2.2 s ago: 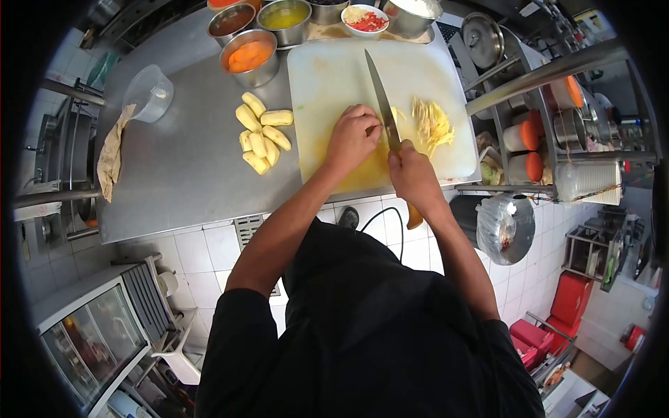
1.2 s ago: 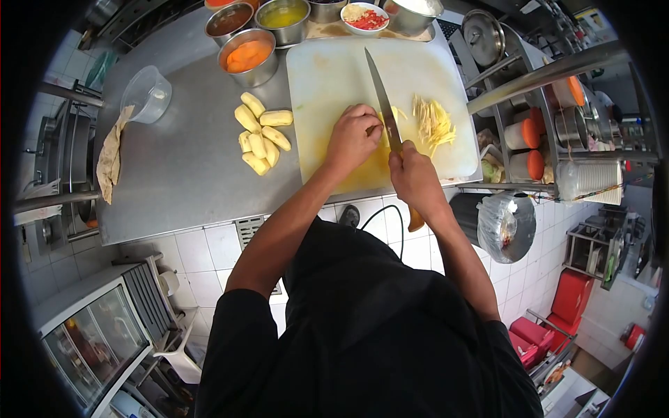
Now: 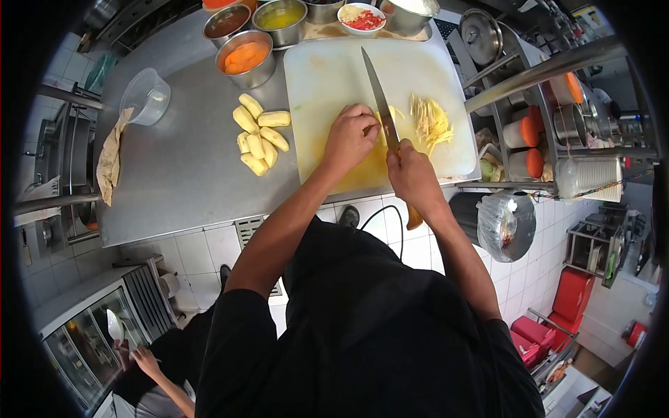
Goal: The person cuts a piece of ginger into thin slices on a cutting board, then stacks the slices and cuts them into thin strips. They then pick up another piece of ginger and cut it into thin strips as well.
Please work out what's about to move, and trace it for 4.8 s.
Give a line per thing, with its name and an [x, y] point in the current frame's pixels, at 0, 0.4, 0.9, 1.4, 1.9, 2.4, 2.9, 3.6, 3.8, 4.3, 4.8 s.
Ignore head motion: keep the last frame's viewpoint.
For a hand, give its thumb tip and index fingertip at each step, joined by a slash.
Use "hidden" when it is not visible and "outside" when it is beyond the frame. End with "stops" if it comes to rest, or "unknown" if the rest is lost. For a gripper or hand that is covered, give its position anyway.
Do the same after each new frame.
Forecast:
long knife with orange handle: [391, 134] [391, 134] [388, 134] [391, 135] [390, 135] [387, 137] [395, 132] [405, 131] [407, 131] [403, 134] [416, 133]
right hand: [392, 152]/[400, 159] [391, 152]/[399, 159] [387, 150]/[395, 154] [392, 154]/[400, 159] [391, 154]/[398, 158] [388, 154]/[395, 159] [393, 152]/[401, 157] [402, 150]/[406, 159] [406, 150]/[408, 159] [403, 152]/[404, 158] [415, 150]/[418, 156]

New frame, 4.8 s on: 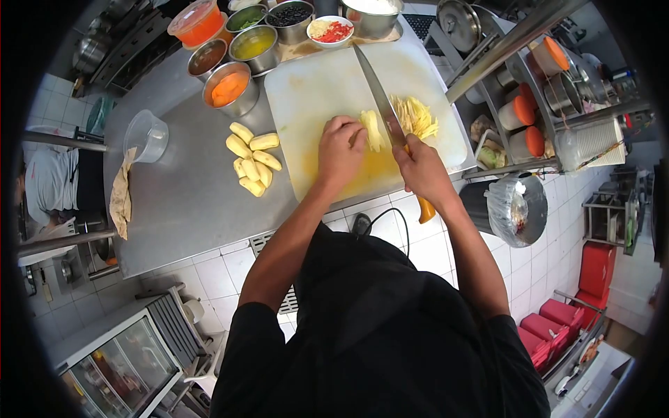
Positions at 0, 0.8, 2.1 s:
long knife with orange handle: [396, 133] [403, 144] [422, 193]
right hand: [397, 149]/[403, 155] [405, 163]/[411, 170] [428, 215]/[437, 223]

